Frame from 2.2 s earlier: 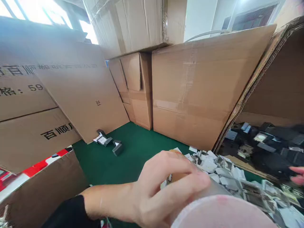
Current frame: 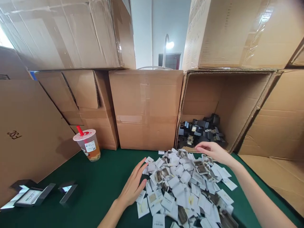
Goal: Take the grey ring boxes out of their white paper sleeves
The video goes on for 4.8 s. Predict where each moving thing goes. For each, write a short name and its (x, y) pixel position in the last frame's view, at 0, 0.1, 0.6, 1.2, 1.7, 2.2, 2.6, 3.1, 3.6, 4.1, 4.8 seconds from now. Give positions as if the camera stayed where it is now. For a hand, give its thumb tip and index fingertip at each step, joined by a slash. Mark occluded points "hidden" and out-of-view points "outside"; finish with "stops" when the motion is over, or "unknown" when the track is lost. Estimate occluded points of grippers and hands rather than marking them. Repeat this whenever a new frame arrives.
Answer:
grey hinged ring box: hidden hidden (185, 143) (184, 180) (167, 182) (167, 179) (171, 185) (186, 204) (187, 209) (185, 207) (179, 200)
white paper insert: hidden hidden hidden hidden hidden (191, 194) (205, 198) (188, 213) (188, 209) (187, 215) (178, 199)
left hand: (145, 179)/(148, 164) (146, 182)/(150, 168) (149, 187)/(157, 181) (170, 179)/(176, 168) (162, 174)/(171, 173) (160, 172)/(168, 168) (167, 178)/(173, 171) (182, 193)/(186, 188) (184, 196)/(185, 194) (187, 205)/(187, 197) (181, 210)/(180, 188)
right hand: (196, 149)/(194, 152) (191, 148)/(188, 148) (186, 145)/(184, 142) (193, 197)/(190, 191) (199, 197)/(192, 189) (188, 201)/(190, 195) (202, 197)/(207, 201) (198, 215)/(194, 218) (198, 217)/(189, 217) (193, 224)/(185, 222) (198, 221)/(185, 218)

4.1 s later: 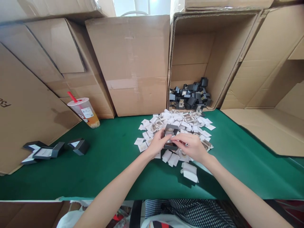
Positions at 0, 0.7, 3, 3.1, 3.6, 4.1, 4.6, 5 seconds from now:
grey hinged ring box: (171, 137) (167, 135) hidden (158, 128) (161, 131) (166, 132) (169, 138) (171, 139)
white paper insert: (171, 138) (165, 134) hidden (159, 131) (162, 132) (166, 133) hidden hidden
white folded paper liner: hidden hidden hidden hidden (185, 127) (181, 132) (172, 134) (171, 137)
left hand: (172, 135)/(172, 132) (168, 140)/(167, 129) unknown
right hand: (175, 141)/(170, 143) (179, 141)/(170, 141) (187, 127)/(184, 125) (186, 127)/(184, 125) (184, 127)/(181, 126) (181, 131)/(180, 128) (179, 134)/(176, 130) (178, 137)/(173, 135)

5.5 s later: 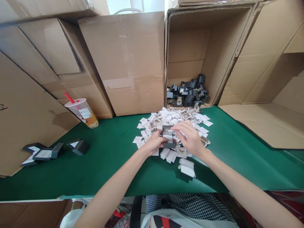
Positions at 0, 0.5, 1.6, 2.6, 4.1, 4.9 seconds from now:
grey hinged ring box: (169, 137) (170, 139) (169, 135) (171, 137) (170, 139) (155, 128)
white folded paper liner: (169, 134) (171, 134) (170, 131) (170, 134) (168, 138) (154, 125)
left hand: (170, 141)/(170, 132) (170, 140)/(171, 132) (168, 134)/(171, 128) (170, 131)/(173, 129) (168, 145)/(170, 134) (160, 132)/(154, 122)
right hand: (177, 131)/(171, 131) (173, 133)/(171, 129) (173, 131)/(176, 126) (173, 130)/(179, 131) (172, 136)/(171, 131) (184, 124)/(182, 125)

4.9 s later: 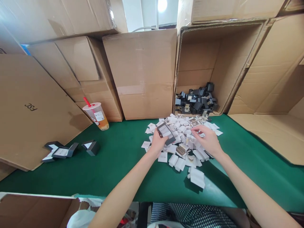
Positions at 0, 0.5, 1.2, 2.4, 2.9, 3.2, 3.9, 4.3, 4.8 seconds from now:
grey hinged ring box: (165, 134) (163, 131) (165, 132) (165, 132) (170, 133) (172, 135) (176, 137) (176, 138) (176, 140)
white folded paper liner: (164, 130) (162, 129) (164, 128) (164, 129) (170, 132) (171, 134) hidden hidden hidden
white ring pad insert: hidden hidden (190, 138) (182, 136) (180, 139) (179, 142) (180, 141) (177, 145) (176, 147)
left hand: (170, 138)/(164, 128) (168, 135)/(162, 127) (167, 133)/(163, 128) (169, 137)/(164, 127) (170, 141)/(170, 130) (171, 141)/(172, 132) (175, 135)/(178, 132) (174, 133)/(176, 132) (171, 134)/(175, 132)
right hand: (194, 132)/(192, 132) (193, 140)/(191, 139) (187, 139)/(183, 137) (183, 140)/(179, 133) (182, 144)/(180, 136) (181, 146)/(177, 139) (183, 146)/(179, 139) (180, 150)/(176, 142) (178, 152)/(173, 143)

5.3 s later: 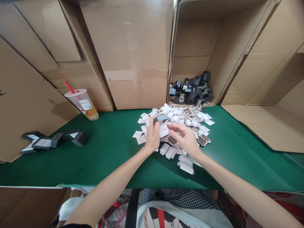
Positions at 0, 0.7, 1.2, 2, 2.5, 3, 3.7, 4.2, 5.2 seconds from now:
grey hinged ring box: (162, 127) (168, 130) (167, 125) (167, 127) (165, 126) (166, 126) (164, 126) (166, 126) (169, 123)
white ring pad insert: (164, 131) (169, 137) (170, 134) (167, 136) (166, 134) (166, 134) (166, 132) (168, 134) (170, 128)
left hand: (158, 122)/(161, 118) (168, 132)/(168, 123) (165, 129)/(166, 120) (168, 134)/(166, 120) (164, 130)/(163, 119) (165, 130)/(164, 119) (161, 128)/(162, 118) (165, 130)/(164, 119) (164, 121)/(167, 116)
right hand: (169, 132)/(167, 128) (170, 130)/(170, 134) (172, 126)/(172, 128) (171, 132)/(170, 132) (170, 132)/(169, 134) (170, 131)/(169, 132) (170, 130)/(172, 129) (170, 129)/(170, 130) (173, 124)/(173, 129)

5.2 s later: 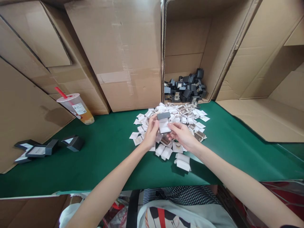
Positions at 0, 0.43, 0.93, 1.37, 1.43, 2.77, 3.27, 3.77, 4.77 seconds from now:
plastic drink cup with red straw: (77, 109) (77, 109) (77, 109) (77, 109) (77, 109) (71, 113) (89, 103) hidden hidden
grey hinged ring box: (164, 122) (164, 124) (164, 128) (158, 130) (158, 130) (79, 144) stops
white ring pad insert: (164, 128) (165, 130) (166, 136) (161, 134) (160, 134) (73, 145) stops
left hand: (159, 121)/(161, 115) (164, 124)/(164, 124) (165, 127)/(164, 123) (162, 126)/(161, 128) (162, 126)/(161, 127) (80, 110)/(49, 103) (91, 96)/(91, 101) (135, 198)/(133, 154) (133, 199)/(128, 166)
right hand: (168, 124)/(168, 128) (166, 125)/(167, 128) (163, 130)/(168, 134) (163, 129)/(164, 136) (164, 129)/(163, 135) (169, 126)/(168, 127) (172, 124)/(170, 126) (174, 124)/(172, 125) (174, 126)/(172, 127)

